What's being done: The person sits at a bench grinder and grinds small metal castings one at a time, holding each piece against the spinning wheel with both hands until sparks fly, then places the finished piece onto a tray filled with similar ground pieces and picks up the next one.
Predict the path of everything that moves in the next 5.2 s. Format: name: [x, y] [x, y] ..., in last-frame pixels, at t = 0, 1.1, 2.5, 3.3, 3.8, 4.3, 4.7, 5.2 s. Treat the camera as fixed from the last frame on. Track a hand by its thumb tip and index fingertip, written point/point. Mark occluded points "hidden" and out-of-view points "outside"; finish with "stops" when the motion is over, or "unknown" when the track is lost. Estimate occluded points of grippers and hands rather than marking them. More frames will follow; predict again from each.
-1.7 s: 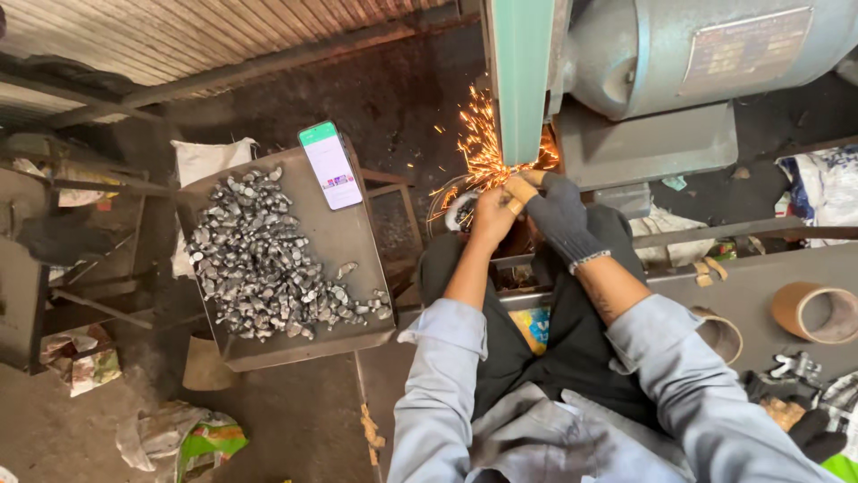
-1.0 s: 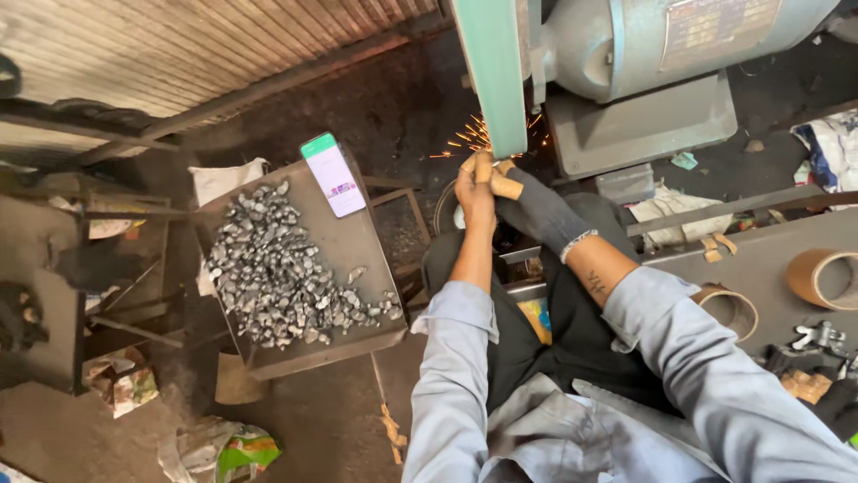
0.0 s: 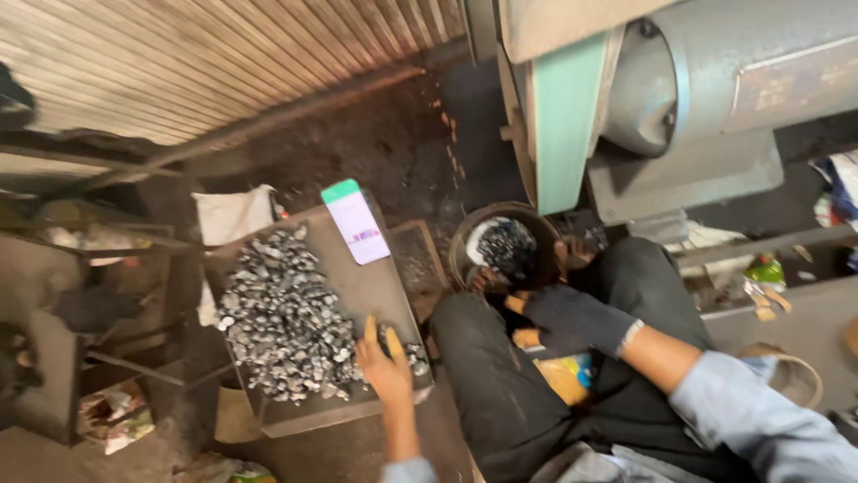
small metal casting: hidden [539, 217] [550, 257] [553, 217] [528, 211] hidden hidden hidden
left hand: [393, 333]/[371, 320] [537, 216]/[549, 210] [554, 256]/[547, 244] [553, 231]/[543, 219] [515, 203]/[514, 194] [382, 229]/[351, 213] [364, 307]/[358, 291] [373, 295]/[365, 278]
right hand: [519, 343]/[508, 300] [523, 230]/[522, 228] [550, 268]/[543, 263] [546, 229]/[557, 215] [529, 234]/[511, 219] [512, 299]/[511, 262] [526, 313]/[526, 283] [541, 340]/[535, 307]

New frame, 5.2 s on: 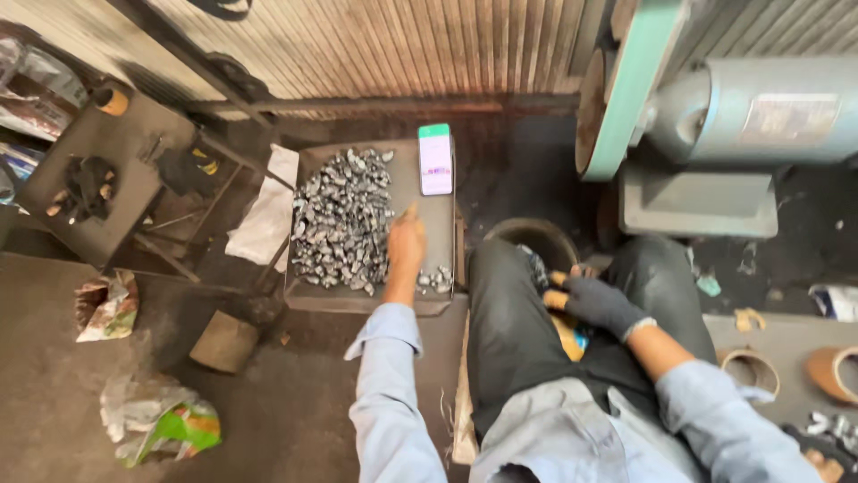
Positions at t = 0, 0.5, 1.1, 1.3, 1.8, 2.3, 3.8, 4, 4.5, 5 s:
small metal casting: hidden hidden [599, 226] [584, 208] [576, 205] [569, 202] [578, 216] [569, 200] hidden hidden
left hand: [426, 224]/[425, 211] [573, 264]/[571, 248] [594, 248]/[599, 256] [585, 215]/[592, 217] [585, 259]/[583, 256] [568, 219]/[565, 203] [574, 216]/[579, 210] [564, 197]/[564, 191] [489, 234]/[486, 222] [424, 248]/[425, 235]
right hand: [547, 301]/[548, 281] [582, 269]/[574, 267] [596, 235]/[581, 230] [575, 216]/[572, 217] [587, 247]/[591, 220] [577, 212]/[564, 213] [580, 218]/[568, 222] [568, 212]/[563, 213] [561, 241]/[561, 231] [537, 280]/[539, 259]

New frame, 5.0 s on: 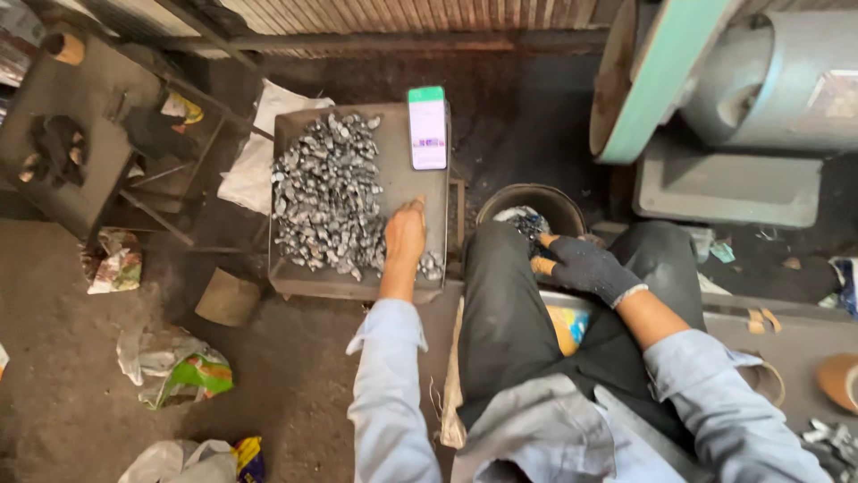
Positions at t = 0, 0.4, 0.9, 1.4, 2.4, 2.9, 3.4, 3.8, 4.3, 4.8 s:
small metal casting: hidden hidden hidden [573, 251] [588, 186] [570, 177] [551, 169] [600, 181] [585, 188] [574, 173]
left hand: [417, 222]/[419, 207] [435, 221]/[432, 206] [575, 240]/[581, 227] [560, 237]/[584, 237] [576, 191]/[583, 195] [576, 227]/[572, 206] [550, 184]/[551, 183] [592, 217]/[596, 207] [580, 207]/[575, 200] [562, 173]/[564, 163]
right hand: [536, 266]/[541, 240] [548, 283]/[551, 256] [573, 289]/[593, 239] [581, 260]/[581, 243] [569, 184]/[567, 192] [604, 211]/[596, 207] [558, 209]/[551, 182] [601, 194]/[592, 193] [581, 190]/[591, 185] [572, 189]/[570, 191]

